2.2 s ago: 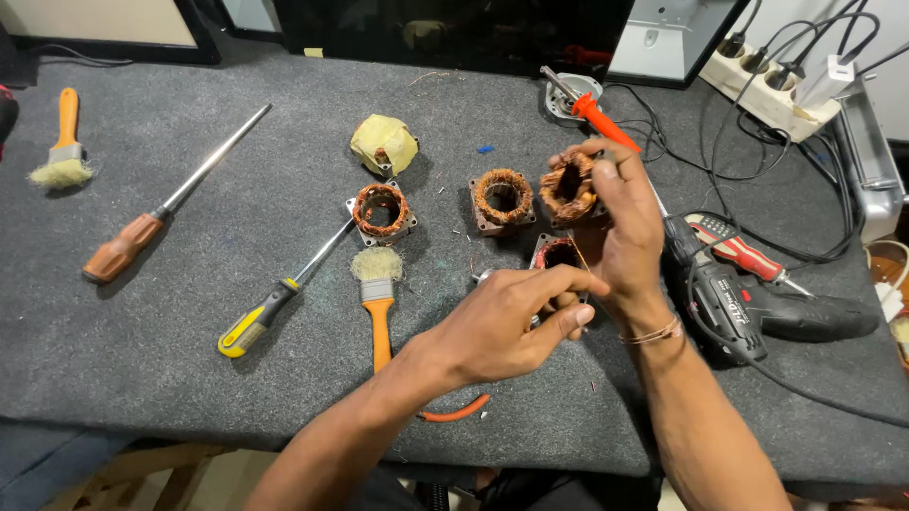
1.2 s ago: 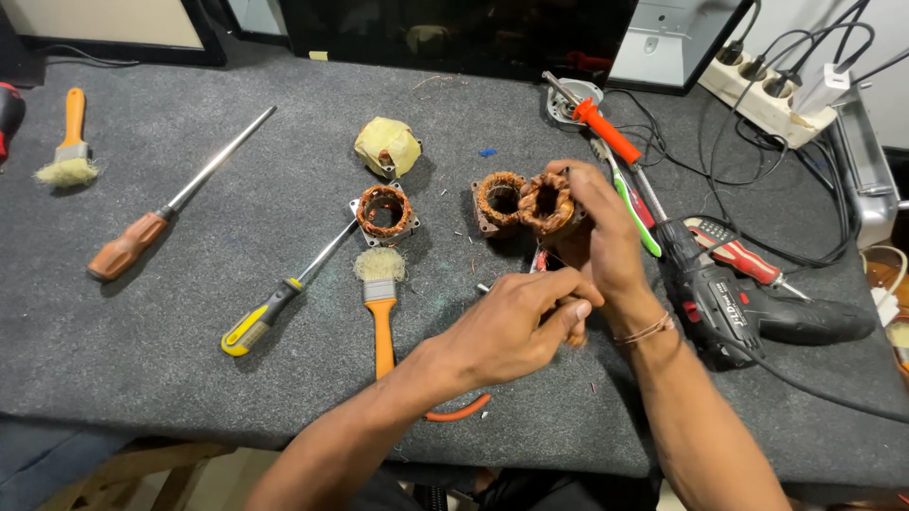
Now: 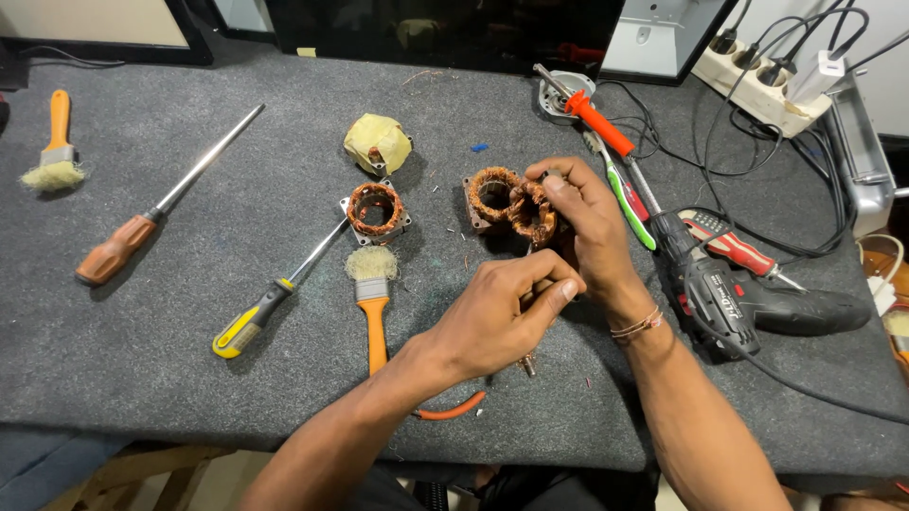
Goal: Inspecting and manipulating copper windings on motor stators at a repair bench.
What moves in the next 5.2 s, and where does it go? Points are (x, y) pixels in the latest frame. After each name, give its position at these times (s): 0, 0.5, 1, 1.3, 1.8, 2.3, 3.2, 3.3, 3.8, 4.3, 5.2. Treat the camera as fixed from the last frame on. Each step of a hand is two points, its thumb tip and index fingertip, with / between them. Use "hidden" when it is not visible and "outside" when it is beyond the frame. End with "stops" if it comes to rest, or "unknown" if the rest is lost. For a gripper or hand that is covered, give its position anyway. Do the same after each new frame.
square motor stator with thick copper windings: (538, 212) (539, 223) (538, 228) (536, 229) (536, 228) (538, 229) (536, 227) (536, 227) (536, 228) (536, 230) (576, 202)
metal rotor with copper wire wound on its shaft: (521, 339) (515, 340) (514, 340) (514, 341) (515, 343) (515, 343) (514, 344) (514, 344) (514, 345) (516, 343) (503, 332)
left hand: (568, 280)/(577, 297) (561, 270)/(573, 279) (560, 269)/(572, 277) (559, 270)/(572, 278) (563, 272)/(571, 281) (562, 275)/(572, 284) (565, 276)/(571, 289) (563, 277)/(571, 290) (565, 276)/(570, 289) (564, 275)/(572, 283) (577, 313)/(583, 329)
right hand: (548, 177)/(530, 169) (558, 171)/(527, 178) (539, 181)/(514, 191) (538, 183)/(512, 193) (525, 193)/(509, 195) (526, 191)/(511, 195) (525, 192)/(511, 196) (525, 194)/(509, 196) (524, 195)/(509, 196) (526, 190)/(509, 195) (596, 150)/(568, 164)

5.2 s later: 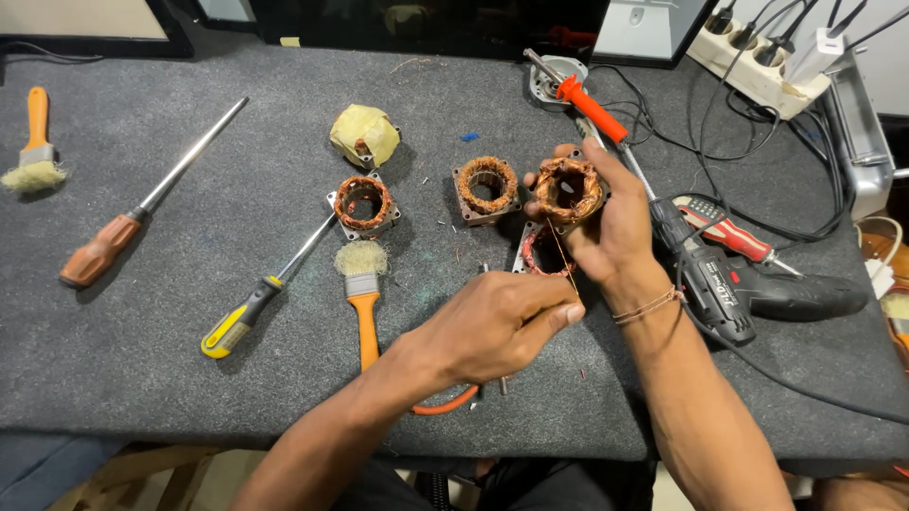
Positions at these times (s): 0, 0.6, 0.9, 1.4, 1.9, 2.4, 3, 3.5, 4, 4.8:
square motor stator with thick copper windings: (568, 192) (530, 208) (524, 225) (522, 264) (562, 217) (555, 196) (591, 171) (580, 180) (555, 191) (501, 242)
metal rotor with copper wire wound on its shaft: (494, 326) (498, 336) (517, 313) (449, 297) (465, 296) (474, 273) (490, 268) (507, 284) (524, 283) (495, 298)
left hand: (569, 305)/(576, 322) (571, 310)/(578, 317) (550, 261)/(558, 280) (510, 222)/(513, 228) (507, 231)/(519, 209) (505, 240)/(509, 215) (530, 287)/(535, 237) (540, 262)/(546, 243) (529, 277)/(537, 256) (523, 305)/(506, 295)
right hand: (587, 138)/(560, 153) (575, 151)/(521, 168) (556, 171)/(496, 196) (530, 202)/(482, 238) (588, 143)/(528, 184) (593, 134)/(534, 162) (618, 134)/(581, 140) (603, 141)/(580, 143) (572, 158)/(567, 144) (494, 209)/(488, 234)

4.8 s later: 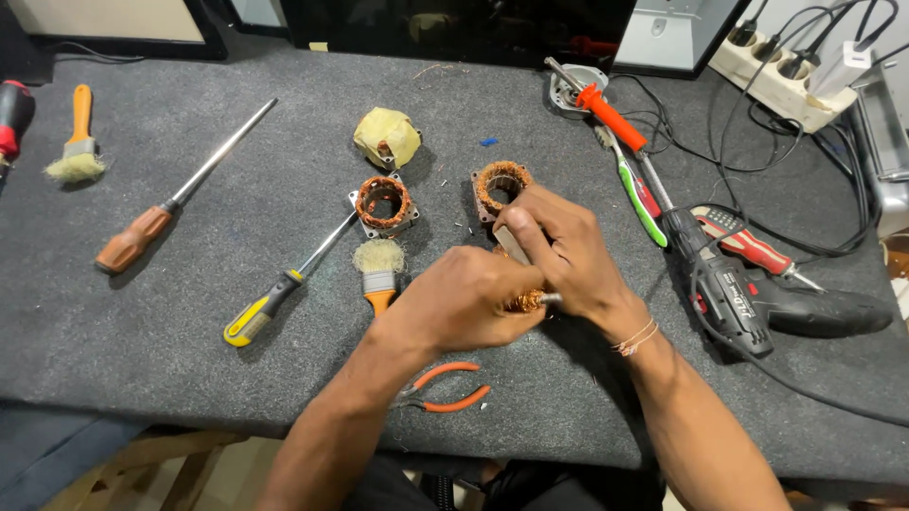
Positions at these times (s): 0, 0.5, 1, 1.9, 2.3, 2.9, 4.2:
square motor stator with thick copper windings: (517, 244) (527, 235) (518, 248) (523, 253) (518, 256) (537, 248) (587, 215)
metal rotor with copper wire wound on its shaft: (508, 299) (501, 261) (481, 240) (470, 245) (455, 258) (476, 260) (442, 272)
left hand: (537, 307)/(520, 297) (534, 259)/(523, 276) (507, 232)/(502, 227) (494, 249)/(492, 229) (481, 222)/(490, 202) (492, 248)/(506, 212) (504, 246)/(494, 263)
right hand: (511, 212)/(504, 236) (543, 185)/(512, 208) (523, 202)/(505, 238) (526, 198)/(500, 232) (518, 205)/(510, 242) (541, 194)/(503, 221) (611, 150)/(559, 180)

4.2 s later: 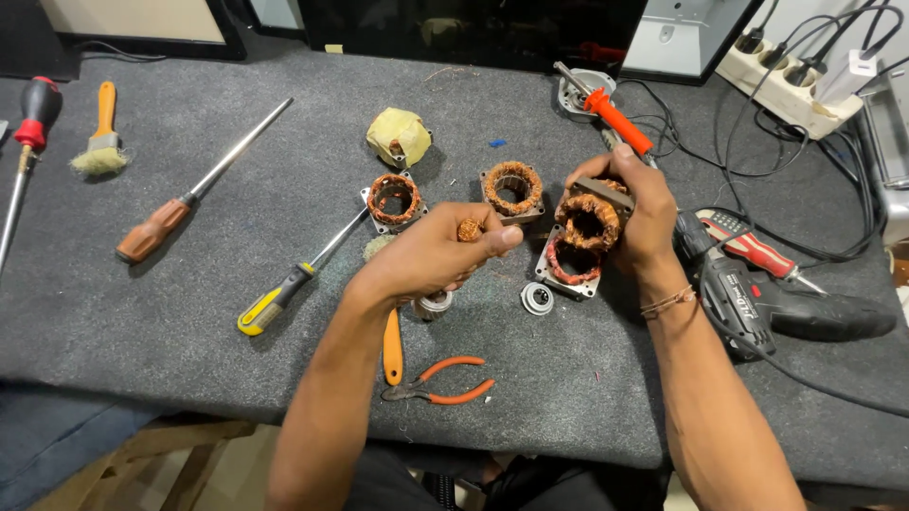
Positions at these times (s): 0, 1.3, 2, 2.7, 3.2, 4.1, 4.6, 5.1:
square motor stator with thick copper windings: (594, 213) (625, 198) (621, 195) (558, 233) (560, 245) (596, 212) (582, 215) (558, 219)
metal rotor with copper wire wound on its shaft: (450, 265) (513, 321) (483, 321) (483, 321) (483, 321) (475, 299) (471, 287) hidden
left hand: (511, 241)/(501, 258) (566, 370)/(569, 356) (601, 286)/(598, 289) (551, 241)/(564, 246) (530, 207)/(532, 208) (555, 262)/(562, 255) (565, 281)/(565, 273) (548, 263)/(549, 265)
right hand: (618, 150)/(566, 179) (653, 144)/(605, 161) (678, 147)/(618, 158) (577, 177)/(529, 203) (587, 171)/(527, 224) (665, 155)/(597, 170) (641, 175)/(584, 176) (574, 175)/(554, 187)

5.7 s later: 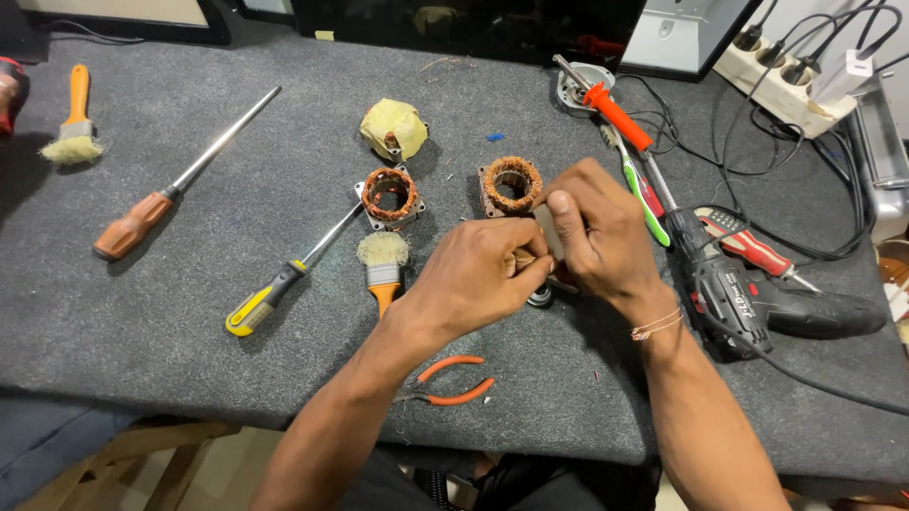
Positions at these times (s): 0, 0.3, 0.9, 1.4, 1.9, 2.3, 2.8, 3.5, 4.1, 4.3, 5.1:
square motor stator with thick copper windings: (552, 234) (553, 246) (573, 266) (574, 278) (582, 256) (593, 244) (599, 240) (601, 233) stops
metal rotor with copper wire wound on its shaft: hidden hidden (526, 294) (512, 274) (517, 256) (522, 257) (539, 274) (536, 261) (530, 247) (530, 245) (529, 239)
left hand: (541, 259)/(540, 268) (549, 269)/(546, 276) (535, 288)/(565, 257) (549, 269)/(562, 262) (548, 249)/(550, 240) (539, 229)/(547, 217) (546, 240)/(548, 212) (548, 226)/(556, 219) (546, 224)/(541, 212) (542, 246)/(550, 209) (522, 217)/(527, 208)
right hand: (558, 192)/(537, 208) (544, 209)/(533, 223) (554, 198)/(572, 248) (545, 210)/(559, 267) (587, 168)/(542, 237) (613, 150)/(548, 214) (628, 144)/(556, 205) stops

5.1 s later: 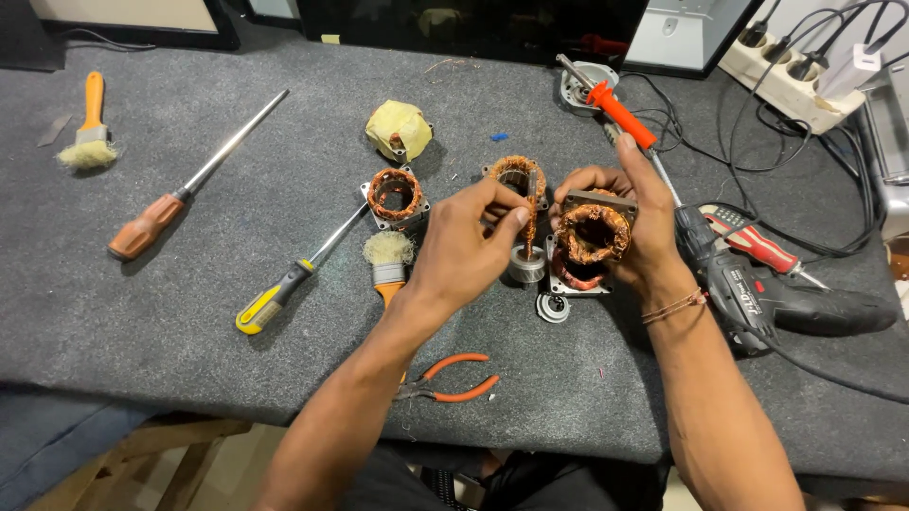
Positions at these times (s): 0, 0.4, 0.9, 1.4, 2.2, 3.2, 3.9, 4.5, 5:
square motor stator with thick copper windings: (596, 229) (595, 233) (592, 235) (578, 245) (597, 225) (598, 232) (601, 232) (594, 237) (595, 238)
metal rotor with copper wire wound on its shaft: (530, 236) (529, 247) (528, 245) (504, 256) (536, 235) (535, 240) (539, 240) (532, 241) (523, 235)
left hand: (524, 214)/(528, 206) (525, 207)/(540, 215) (525, 218)/(530, 220) (497, 214)/(495, 214) (494, 245)/(519, 230) (534, 238)/(531, 222) (532, 245)/(535, 229) (539, 249)/(533, 239) (534, 228)/(539, 219)
right hand: (633, 146)/(560, 199) (632, 149)/(558, 201) (629, 148)/(550, 208) (602, 157)/(529, 220) (633, 145)/(557, 199) (641, 142)/(562, 199) (646, 142)/(566, 199) (639, 145)/(558, 207) (639, 145)/(560, 205)

